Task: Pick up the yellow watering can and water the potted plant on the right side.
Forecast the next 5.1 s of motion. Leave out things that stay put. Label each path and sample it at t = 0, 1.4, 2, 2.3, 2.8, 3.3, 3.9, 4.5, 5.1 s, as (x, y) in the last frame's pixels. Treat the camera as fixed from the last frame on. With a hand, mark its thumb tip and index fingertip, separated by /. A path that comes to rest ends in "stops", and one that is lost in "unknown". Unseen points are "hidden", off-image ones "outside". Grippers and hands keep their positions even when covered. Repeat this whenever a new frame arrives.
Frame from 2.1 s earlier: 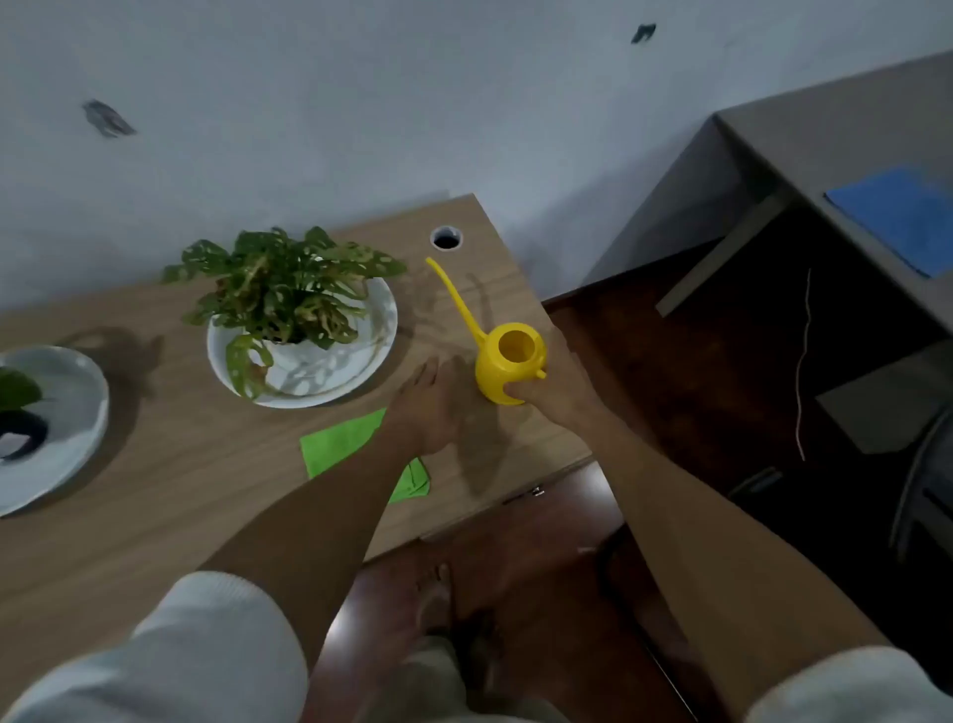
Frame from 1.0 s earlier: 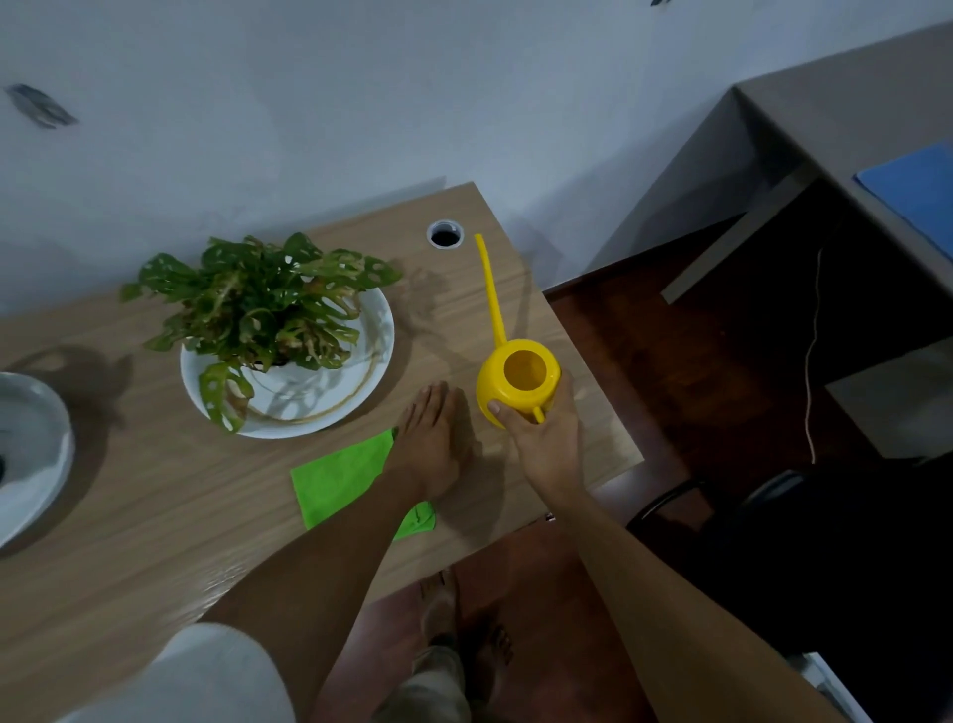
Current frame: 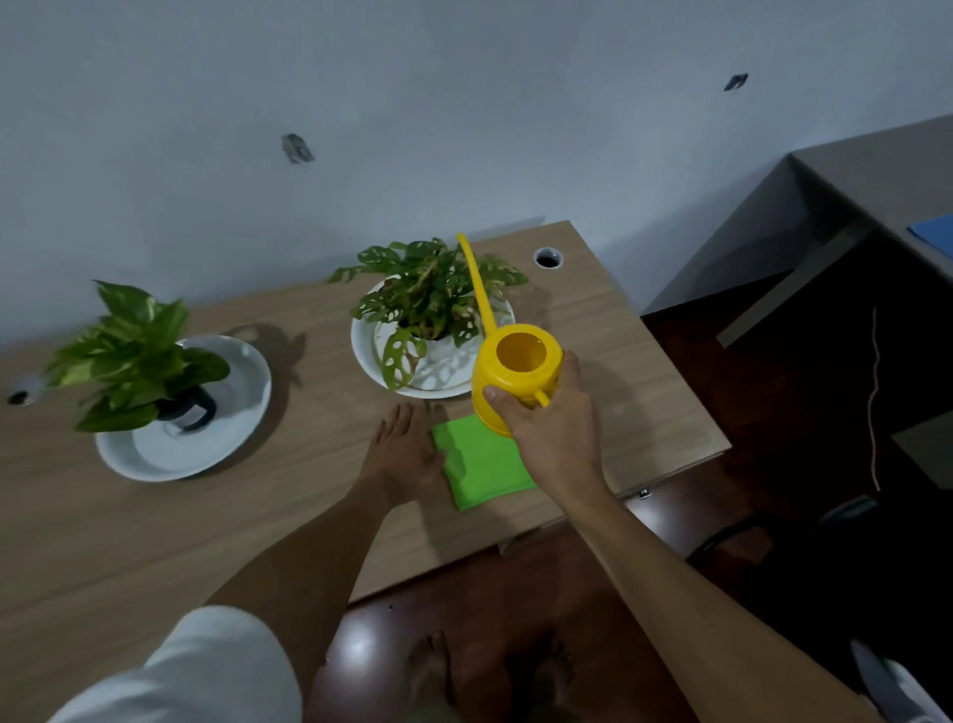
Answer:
yellow watering can: (515, 374) (461, 390) (481, 392) (471, 383) (457, 400) (484, 394) (466, 392) (499, 393) (495, 391)
left hand: (445, 447)/(419, 401) (416, 462)/(396, 420) stops
right hand: (489, 387)/(537, 349) (426, 389)/(481, 357) (440, 386)/(500, 366) (434, 379)/(487, 358) (419, 398)/(473, 364) (442, 387)/(505, 365) (432, 388)/(477, 357) (455, 385)/(514, 359) (453, 382)/(514, 355)

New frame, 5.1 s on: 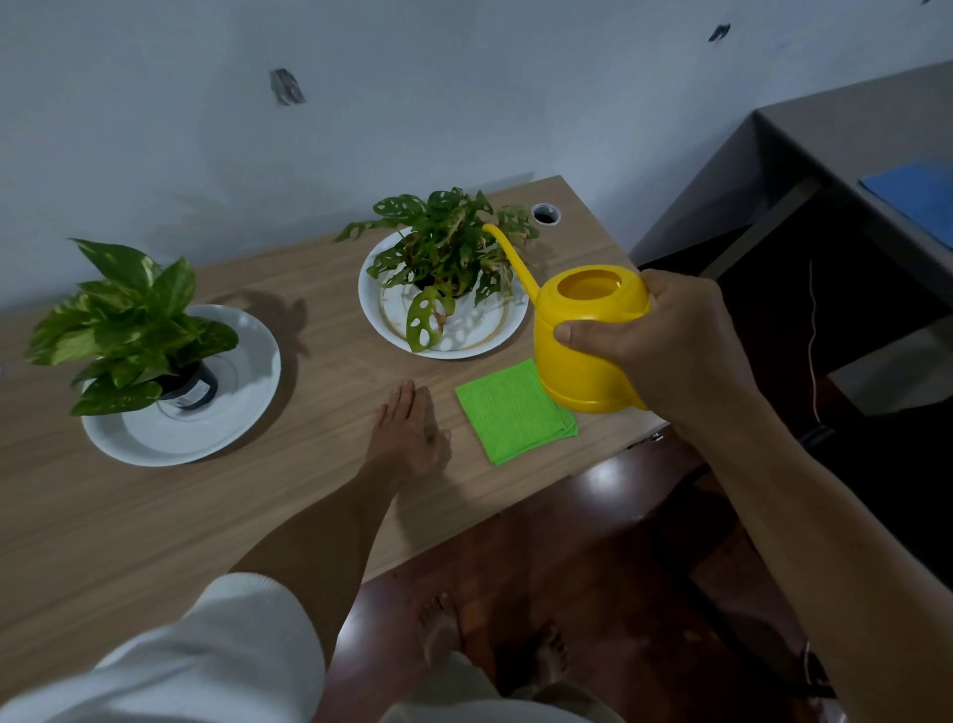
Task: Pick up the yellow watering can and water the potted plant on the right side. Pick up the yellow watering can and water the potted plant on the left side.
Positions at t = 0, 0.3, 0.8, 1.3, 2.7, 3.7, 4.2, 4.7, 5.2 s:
yellow watering can: (590, 331) (588, 318) (551, 325) (587, 334) (361, 321) (141, 425) (166, 449) (163, 421) (144, 443)
left hand: (449, 428)/(418, 387) (448, 428)/(418, 385) (446, 430)/(419, 387) (445, 430)/(418, 388) (285, 492)/(238, 454) (245, 515)/(198, 480) stops
right hand: (559, 321)/(595, 297) (553, 309)/(595, 283) (523, 323)/(551, 296) (550, 327)/(594, 300) (333, 327)/(379, 291) (91, 445)/(142, 373) (89, 477)/(180, 397) (67, 450)/(179, 356) (67, 477)/(145, 378)

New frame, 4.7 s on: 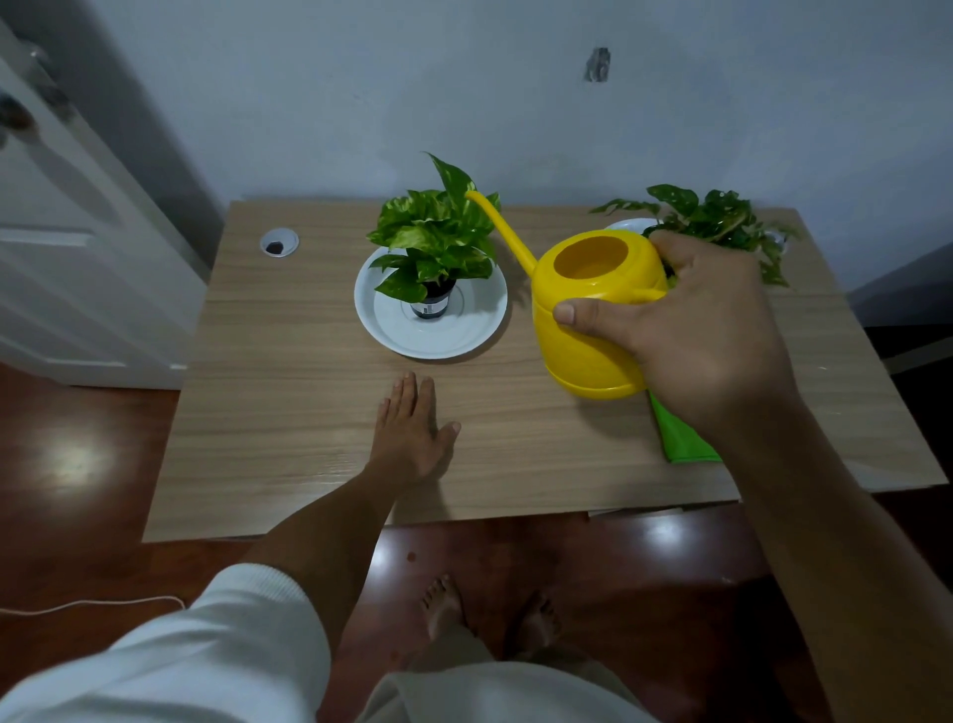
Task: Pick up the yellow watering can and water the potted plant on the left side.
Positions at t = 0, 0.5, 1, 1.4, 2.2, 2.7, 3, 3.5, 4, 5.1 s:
yellow watering can: (596, 306) (585, 316) (609, 314) (585, 303) (602, 323) (603, 316) (614, 329) (592, 332) (689, 348) (859, 391)
left hand: (455, 420)/(423, 376) (455, 421)/(423, 377) (455, 420)/(423, 376) (456, 419)/(423, 376) (456, 420)/(423, 377) (456, 420)/(423, 377) (455, 420)/(424, 377) (465, 420)/(434, 375) (570, 417)/(542, 367) (821, 428)/(779, 374)
right hand: (555, 301)/(600, 261) (549, 321)/(586, 269) (567, 320)/(620, 281) (545, 305)/(587, 253) (557, 327)/(613, 292) (561, 312)/(611, 282) (570, 320)/(623, 293) (578, 333)/(616, 300) (729, 373)/(786, 315) (901, 392)/(921, 374)

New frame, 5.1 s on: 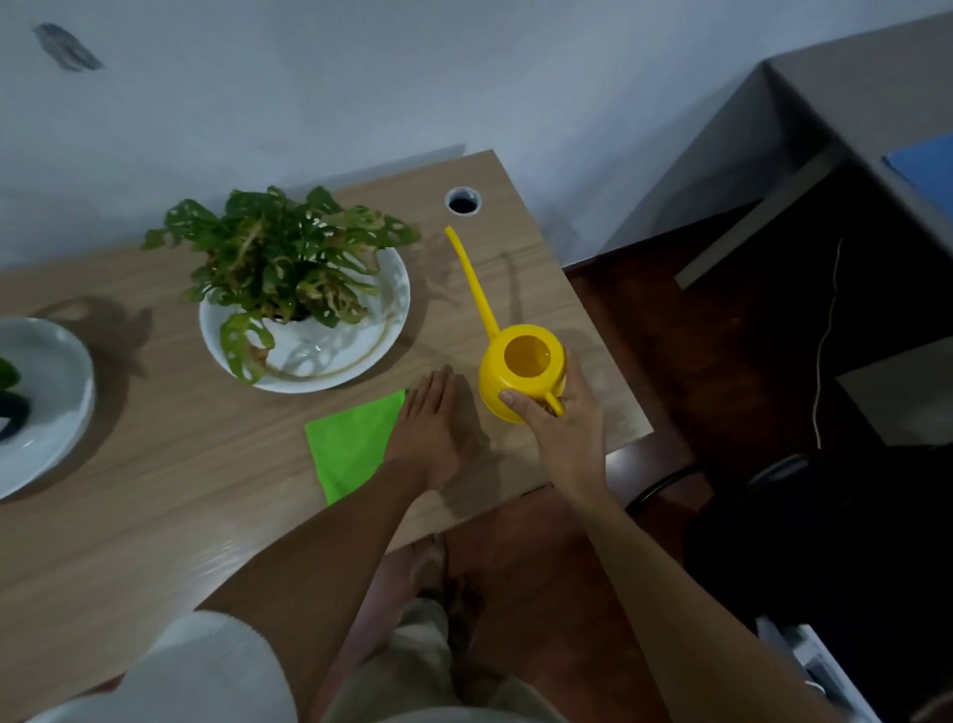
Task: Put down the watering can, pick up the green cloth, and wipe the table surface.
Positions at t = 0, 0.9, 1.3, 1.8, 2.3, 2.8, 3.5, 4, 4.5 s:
yellow watering can: (521, 371) (526, 353) stops
green cloth: (357, 444) (357, 444) (380, 452) (375, 459) (272, 478) (297, 455) (231, 405) (197, 335) (369, 433)
left hand: (482, 431)/(450, 371) (444, 423)/(440, 383) (325, 449)/(319, 412) (313, 451)/(314, 439) (181, 477)/(178, 481) (159, 446)/(150, 448) (128, 502)/(103, 457) (124, 502)/(102, 457) (220, 502)/(200, 454)
right hand: (503, 388)/(545, 349) (510, 379)/(569, 351) (398, 420)/(404, 379) (376, 432)/(387, 421) (277, 431)/(286, 436) (310, 433)/(346, 415) (146, 422)/(191, 375) (126, 360)/(158, 316) (302, 452)/(330, 403)

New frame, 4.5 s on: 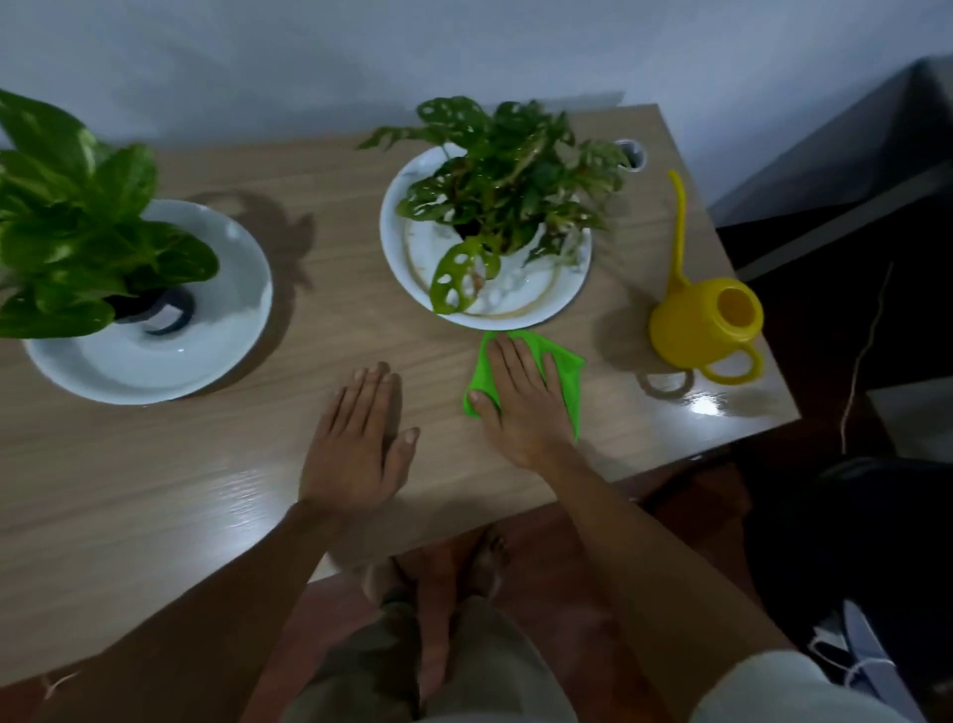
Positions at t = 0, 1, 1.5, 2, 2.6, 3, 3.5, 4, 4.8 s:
green cloth: (527, 382) (625, 237) (575, 362) (374, 332) (293, 193) (325, 285) (219, 443) (13, 413) outside
left hand: (405, 431)/(382, 379) (541, 403)/(508, 354) (498, 405)/(468, 360) (274, 439)/(241, 393) (257, 441)/(220, 398) (248, 438)/(218, 398) (56, 500)/(16, 466) outside outside
right hand: (478, 392)/(498, 346) (572, 245)/(598, 207) (525, 358)/(547, 323) (327, 351)/(342, 305) (248, 237)/(232, 210) (286, 308)/(286, 274) (157, 472)/(171, 416) outside outside

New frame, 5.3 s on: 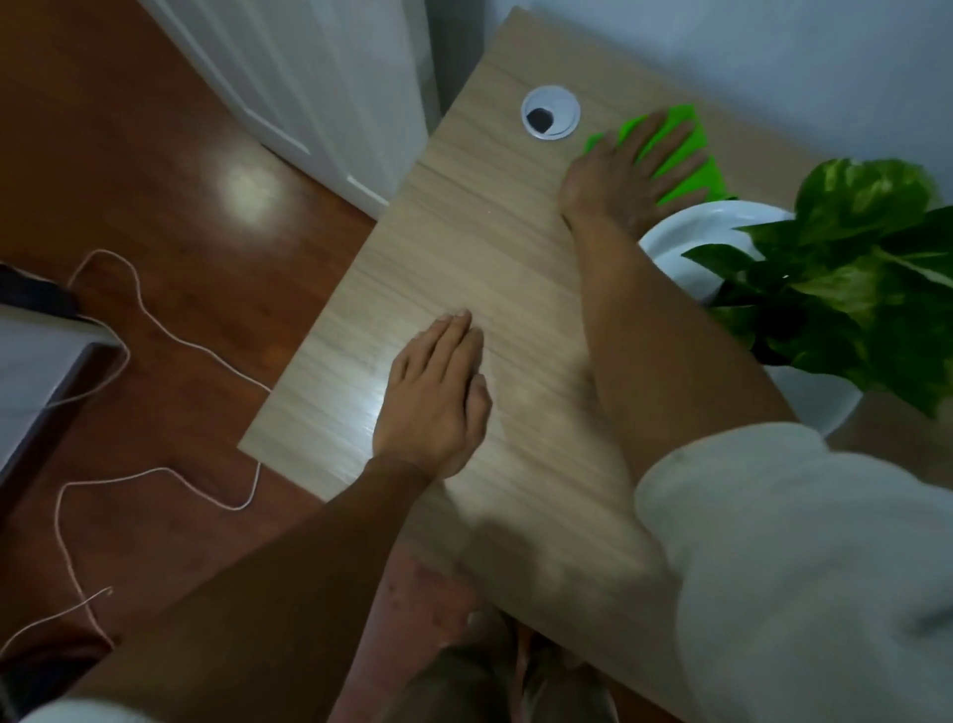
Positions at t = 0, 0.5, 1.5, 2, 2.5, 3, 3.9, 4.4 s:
green cloth: (664, 161) (555, 414) (525, 457) (694, 613) outside outside outside outside
left hand: (475, 376)/(470, 327) (439, 410)/(420, 362) (438, 489)/(414, 432) (609, 545)/(600, 475) (818, 660)/(821, 580) outside/(926, 657) outside outside
right hand: (613, 144)/(663, 126) (500, 445)/(492, 393) (463, 483)/(460, 419) (639, 647)/(625, 583) outside/(862, 702) outside outside outside

